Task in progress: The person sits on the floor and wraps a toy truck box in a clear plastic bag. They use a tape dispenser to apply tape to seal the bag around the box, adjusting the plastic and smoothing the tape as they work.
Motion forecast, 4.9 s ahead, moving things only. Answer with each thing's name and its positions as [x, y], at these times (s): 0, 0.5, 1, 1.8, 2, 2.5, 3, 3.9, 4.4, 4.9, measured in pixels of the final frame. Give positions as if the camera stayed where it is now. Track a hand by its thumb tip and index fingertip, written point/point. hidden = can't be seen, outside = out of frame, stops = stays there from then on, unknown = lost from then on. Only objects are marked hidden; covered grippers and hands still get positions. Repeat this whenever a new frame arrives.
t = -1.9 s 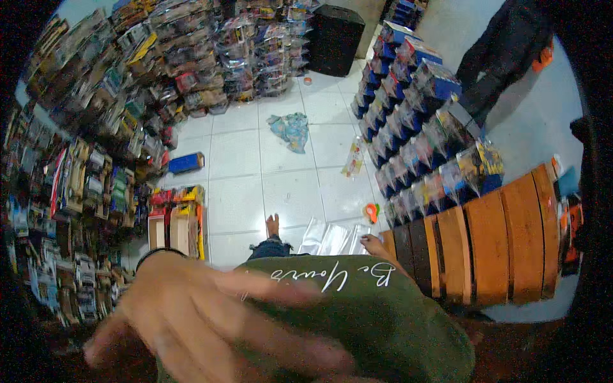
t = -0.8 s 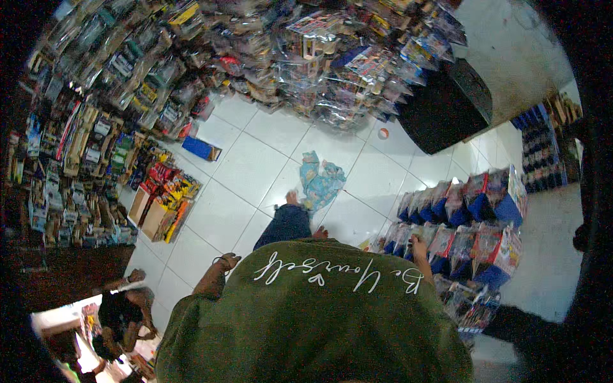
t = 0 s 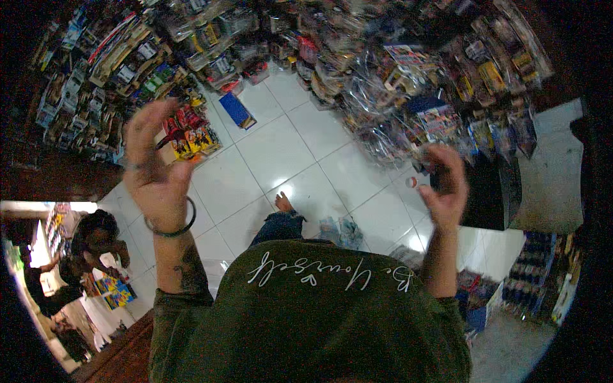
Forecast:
blue box-shaped toy truck cover: [237, 110] [237, 110] [237, 110] [237, 110] [237, 110] [237, 110] [235, 110] [244, 130] [202, 182] [180, 188]

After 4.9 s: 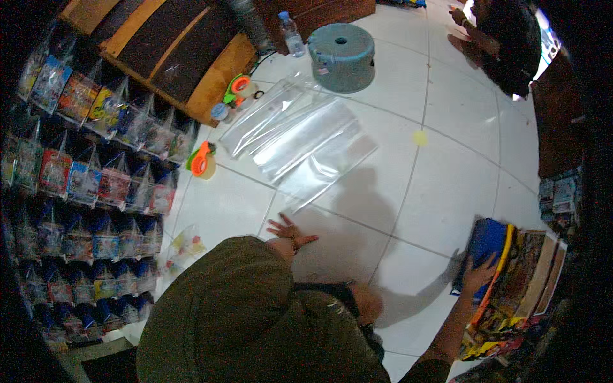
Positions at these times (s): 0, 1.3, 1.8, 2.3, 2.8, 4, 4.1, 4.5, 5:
blue box-shaped toy truck cover: [484, 251] [469, 229] stops
green and orange tape dispenser with wide tape roll: [202, 161] [336, 266] outside [261, 382] stops
left hand: [317, 237]/[277, 214] [308, 273]/[315, 255] outside [387, 334]/[410, 327] [354, 352]/[372, 349] [349, 377]/[377, 375] outside [380, 377]/[398, 358] [327, 356]/[341, 355]
right hand: [473, 256]/[496, 252] [340, 326]/[364, 314] outside outside unknown

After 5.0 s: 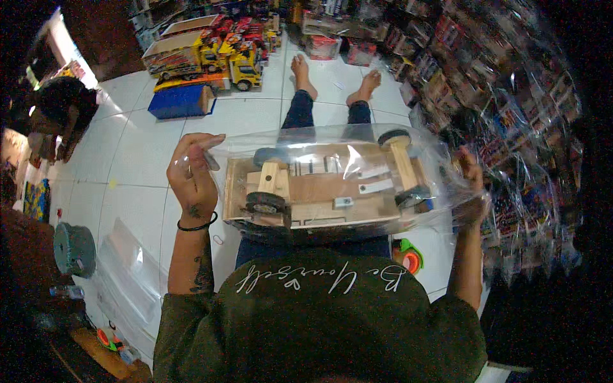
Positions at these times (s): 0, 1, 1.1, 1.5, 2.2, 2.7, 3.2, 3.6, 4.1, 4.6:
Roblox toy truck in clear plastic bag: [326, 187] [365, 143] [364, 134] [361, 152] [290, 145] [287, 142] [292, 138] [295, 138] [317, 131] [301, 135]
left hand: [189, 146]/[216, 143] [182, 126]/[205, 113] [225, 119]/[209, 102] [361, 123]/[353, 97] [219, 111]/[219, 110] [199, 120]/[216, 121] [202, 114]/[222, 114] [212, 108]/[223, 112] [240, 107]/[263, 112] [207, 112]/[235, 112]
right hand: [488, 195]/[468, 176] [529, 72]/[517, 71] [510, 43]/[503, 46] [297, 92]/[316, 91] [343, 81]/[346, 76] [375, 143]/[351, 148] [382, 148]/[360, 153] [373, 154]/[359, 169] [395, 78]/[393, 77] [361, 112]/[360, 101]

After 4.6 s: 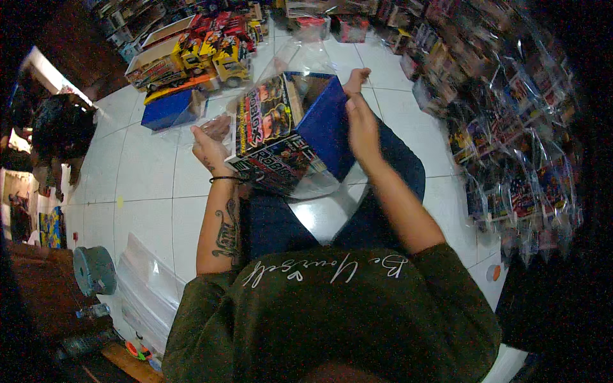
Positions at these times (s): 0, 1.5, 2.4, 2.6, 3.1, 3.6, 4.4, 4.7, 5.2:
green and orange tape dispenser with wide tape roll: [423, 248] [423, 248] [423, 248] [423, 248] [423, 248] [475, 191] [347, 94] [456, 129] [342, 69]
Roblox toy truck in clear plastic bag: [290, 132] [320, 144] [317, 141] [318, 140] [330, 149] [335, 151] [326, 157] [321, 145] [325, 152]
left hand: [193, 124]/[221, 119] [253, 144]/[253, 124] [366, 175]/[328, 123] [371, 195]/[346, 140] [357, 186]/[350, 160] [357, 190]/[357, 166] [355, 188]/[354, 166] [348, 181]/[348, 163] [351, 192]/[353, 166]
right hand: [349, 100]/[348, 88] [396, 66]/[396, 50] [366, 135]/[343, 121] [373, 151]/[353, 131] [432, 211]/[440, 187] [481, 205]/[481, 194] [337, 68]/[351, 61] [476, 83]/[461, 61] [343, 35]/[341, 43]

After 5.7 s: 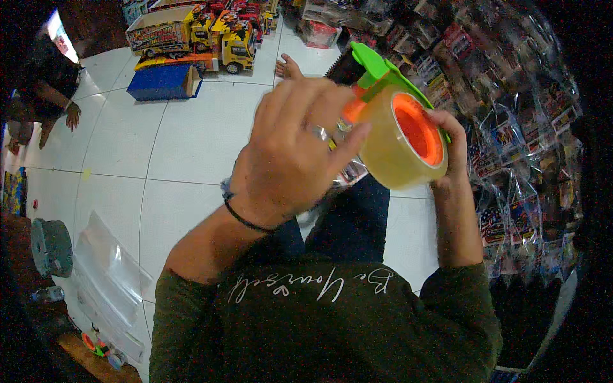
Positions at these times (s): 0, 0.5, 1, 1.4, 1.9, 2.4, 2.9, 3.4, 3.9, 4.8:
green and orange tape dispenser with wide tape roll: [397, 126] [445, 187] [453, 198] [445, 195] [433, 192] [421, 194] [412, 194] [403, 196] [389, 204] [385, 227]
left hand: [353, 130]/[348, 101] [395, 128]/[394, 118] [369, 45]/[352, 40] [339, 121]/[364, 127] [291, 155]/[288, 145] [175, 163]/[175, 152] [154, 182]/[164, 187] [167, 184]/[177, 189] [219, 200]/[209, 180] [363, 219]/[355, 207]
right hand: [428, 107]/[403, 105] [458, 154]/[424, 140] [458, 175]/[437, 161] [453, 181]/[431, 165] [442, 182]/[421, 167] [434, 183]/[414, 170] [425, 187]/[404, 173] [418, 188]/[398, 175] [408, 194]/[385, 180] [408, 205]/[374, 195]

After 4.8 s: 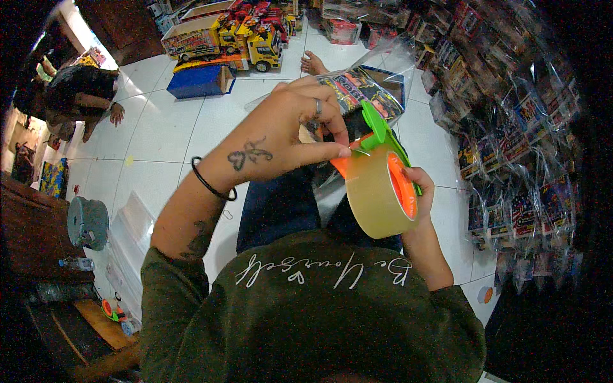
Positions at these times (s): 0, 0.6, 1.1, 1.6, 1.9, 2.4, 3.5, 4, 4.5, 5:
green and orange tape dispenser with wide tape roll: [378, 180] [376, 183] [381, 189] [456, 182] [436, 207] [444, 211] [434, 227] stops
Roblox toy truck in clear plastic bag: [362, 96] [362, 96] [362, 96] [358, 123] [359, 118] [357, 119] [355, 119] [353, 122] [353, 122] [358, 125]
left hand: [340, 157]/[330, 145] [328, 146]/[333, 131] [339, 157]/[334, 126] [396, 181]/[412, 157] [388, 157]/[397, 129] [383, 152]/[383, 126] [389, 153]/[378, 119] [393, 146]/[371, 109] [391, 144]/[374, 108] [386, 156]/[383, 136]
right hand: [410, 165]/[375, 157] [412, 173]/[377, 163] [410, 179]/[381, 170] [465, 182]/[461, 177] [438, 203]/[443, 209] [449, 204]/[452, 208] [392, 98]/[377, 84] [399, 115]/[388, 101] [399, 133]/[387, 115] [400, 137]/[386, 116]

